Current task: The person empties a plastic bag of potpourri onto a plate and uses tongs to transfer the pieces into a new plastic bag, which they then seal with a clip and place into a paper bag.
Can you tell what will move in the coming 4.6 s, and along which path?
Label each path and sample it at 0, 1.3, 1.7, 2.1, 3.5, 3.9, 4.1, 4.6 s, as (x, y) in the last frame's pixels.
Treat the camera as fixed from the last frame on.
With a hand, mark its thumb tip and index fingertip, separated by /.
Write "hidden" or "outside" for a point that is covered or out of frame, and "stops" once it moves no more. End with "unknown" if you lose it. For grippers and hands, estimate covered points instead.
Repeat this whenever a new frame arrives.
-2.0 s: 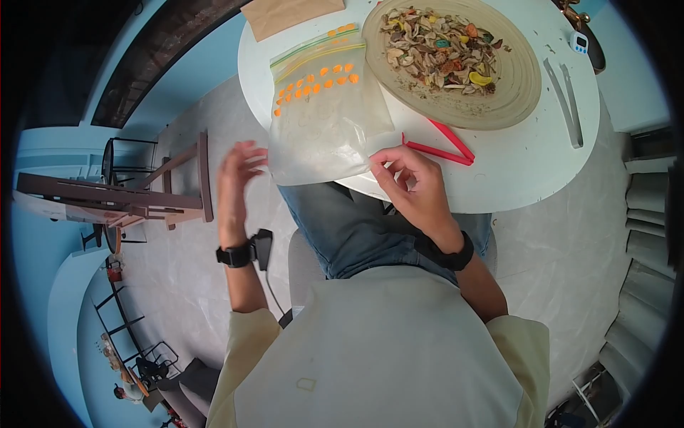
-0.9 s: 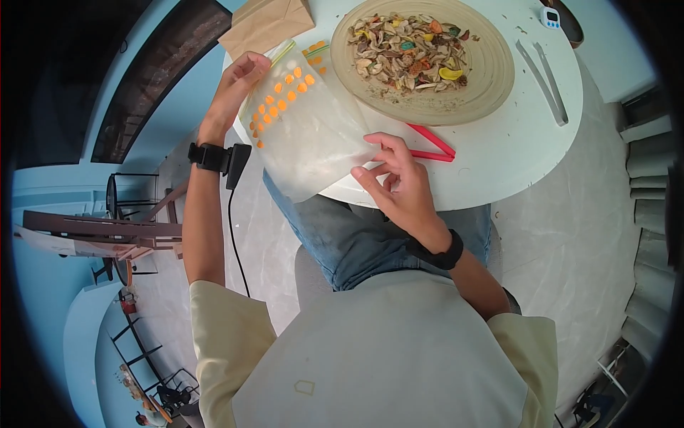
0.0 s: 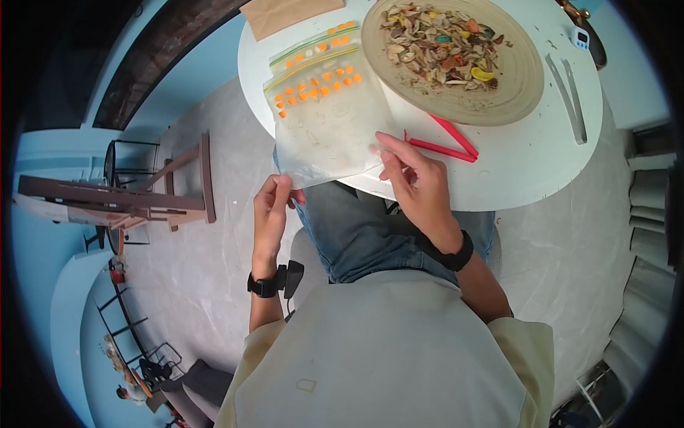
empty zip bag with orange dots: (327, 118) (311, 113) (323, 86) (330, 84) (316, 82) stops
red bag clip: (447, 142) (447, 142) (447, 142) (447, 142) (447, 142) (443, 136) (426, 141) (360, 125)
left hand: (284, 177)/(295, 190) (251, 140)/(256, 143) (262, 105)/(262, 100) (301, 125)/(294, 100) (306, 133)/(300, 110) (381, 156)/(385, 132) (381, 161)/(377, 119) (368, 132)/(374, 122)
right hand: (386, 156)/(382, 139) (387, 166)/(380, 140) (385, 168)/(379, 141) (383, 169)/(377, 143) (416, 172)/(412, 143) (467, 157)/(473, 142) (448, 162)/(453, 148) (406, 166)/(410, 148)

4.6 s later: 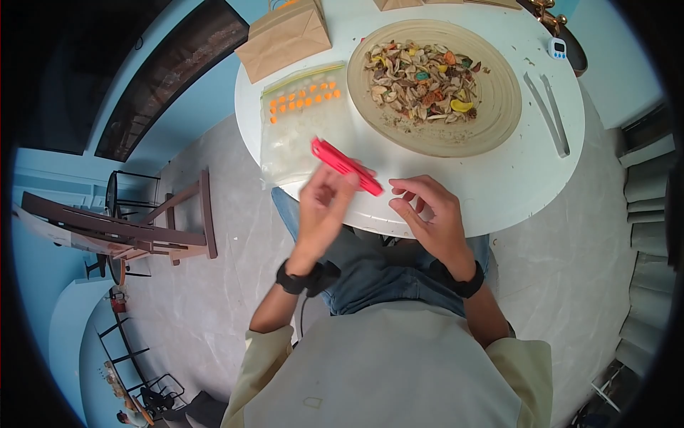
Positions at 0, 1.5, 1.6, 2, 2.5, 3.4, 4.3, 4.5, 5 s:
red bag clip: (347, 167) (351, 45) stops
left hand: (354, 174)/(360, 164) (300, 133)/(276, 108) (295, 130)/(272, 108) (274, 119)/(261, 122) (275, 120)/(257, 119) (298, 190)/(263, 151) (291, 181)/(271, 153) (313, 172)/(297, 146) (324, 173)/(303, 141)
right hand: (392, 202)/(395, 185) (387, 202)/(385, 185) (388, 201)/(385, 185) (389, 202)/(385, 186) (388, 202)/(387, 187) (386, 202)/(383, 188) (386, 204)/(384, 190) (387, 204)/(384, 191) (409, 157)/(393, 117)

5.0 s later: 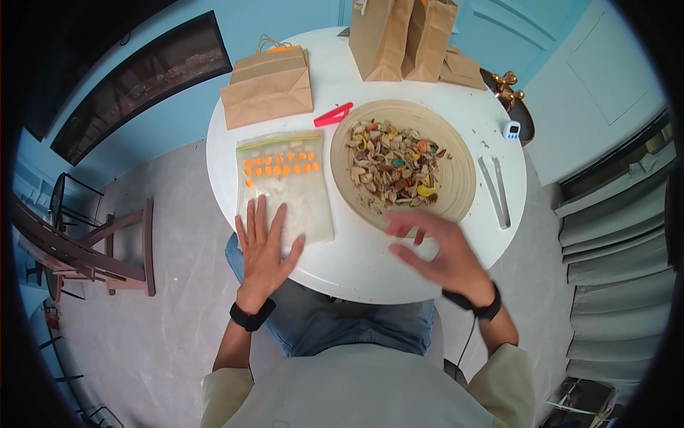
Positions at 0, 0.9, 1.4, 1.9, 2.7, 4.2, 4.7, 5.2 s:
brown paper bag with torn sticker: (379, 37) (372, 19) (365, 19) (371, 43) hidden (220, 203) (175, 198) (132, 215)
left hand: (299, 241)/(281, 208) (301, 240)/(281, 206) (302, 241)/(281, 207) (279, 223)/(265, 194) unknown
right hand: (395, 246)/(388, 213) (376, 18)/(389, 17) (394, 5)/(397, 8) outside/(419, 31) (404, 268)/(392, 244) (268, 241)/(255, 224) (330, 130)/(296, 113) (327, 121)/(304, 107)

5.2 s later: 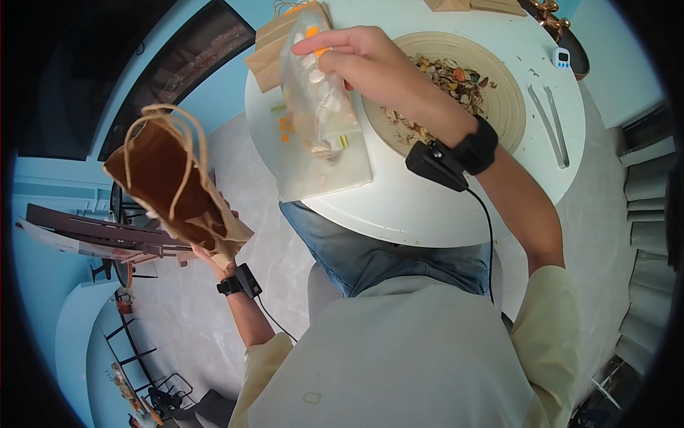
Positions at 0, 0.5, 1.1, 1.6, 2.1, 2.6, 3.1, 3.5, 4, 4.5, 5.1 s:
brown paper bag with torn sticker: (180, 190) (203, 194) (212, 169) (230, 179) (311, 191) (225, 171) (206, 154) (216, 138) (269, 118) (280, 129) (272, 126)
dotted zip bag of potpourri: (317, 94) (329, 115) (352, 98) stops
green bag clip: hidden hidden hidden hidden hidden (300, 181) (399, 186) stops
left hand: (186, 230)/(203, 199) (193, 219)/(206, 196) (190, 221)/(203, 198) (184, 234)/(197, 210) (203, 230)/(216, 203) (177, 229)/(190, 203) (185, 220)/(194, 197) (192, 211)/(204, 184) (204, 219)/(227, 177) (256, 235)/(201, 188) (227, 208)/(202, 181)
right hand: (321, 62)/(298, 55) (345, 86)/(336, 67) (306, 216)/(302, 207) (301, 216)/(313, 211) (291, 196)/(279, 192) (308, 143)/(285, 128) (385, 213)/(378, 202) (359, 220)/(358, 174) (304, 181)/(311, 144) (338, 162)/(330, 130) (326, 190)/(315, 140)

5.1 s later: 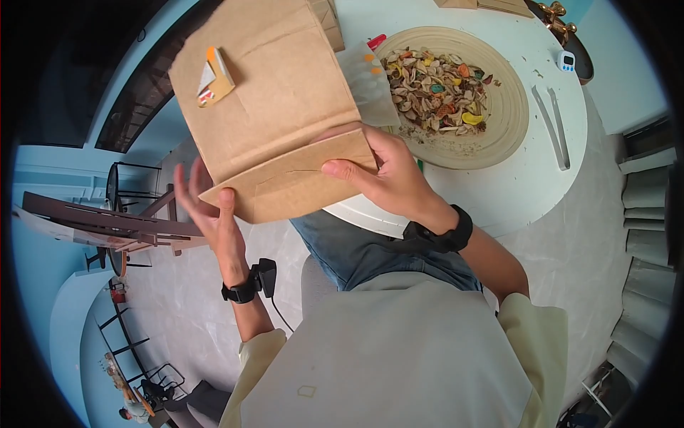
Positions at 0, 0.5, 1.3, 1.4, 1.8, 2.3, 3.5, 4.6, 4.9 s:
brown paper bag with torn sticker: (274, 112) (230, 85) (291, 32) (297, 30) (302, 34) (299, 29) stops
dotted zip bag of potpourri: (369, 91) (369, 91) (369, 91) (369, 91) (369, 91) (354, 83) (299, 108) (317, 108) (313, 116)
green bag clip: (402, 175) (402, 175) (402, 175) (402, 175) (402, 175) (409, 185) (367, 28) stops
left hand: (224, 195)/(199, 167) (194, 142)/(189, 127) (259, 42)/(252, 44) (261, 45)/(255, 43) (261, 47)/(250, 46) (361, 118)/(361, 84) (283, 132)/(280, 129) (311, 102)/(291, 98) (303, 111)/(286, 111)
right hand: (327, 179)/(317, 128) (366, 178)/(368, 121) (418, 207)/(416, 185) (418, 207)/(416, 183) (415, 211)/(414, 185) (414, 217)/(416, 205) (336, 56)/(360, 70) (301, 92)/(296, 76) (298, 100)/(290, 87)

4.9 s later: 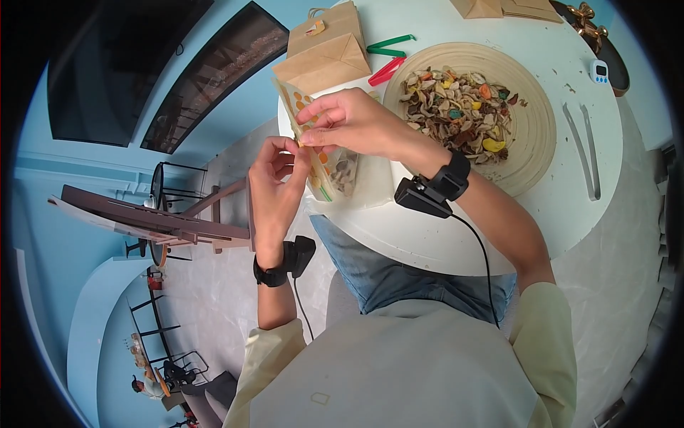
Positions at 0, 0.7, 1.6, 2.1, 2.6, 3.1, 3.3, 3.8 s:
dotted zip bag of potpourri: (321, 152) (305, 148) (327, 138) (283, 107) (284, 114) (363, 95) (376, 82) (396, 74)
left hand: (310, 149)/(297, 147) (257, 155)/(262, 157) (310, 186)/(288, 162) (314, 185)/(314, 162) (248, 155)/(282, 130) (299, 102)/(321, 91) (317, 80)/(333, 75) (345, 50)/(337, 50)
right hand: (303, 140)/(301, 122) (320, 128)/(314, 108) (337, 181)/(342, 166) (294, 174)/(305, 171) (355, 116)/(359, 120) (419, 76)/(435, 82) (445, 77)/(456, 83) (464, 52)/(471, 58)

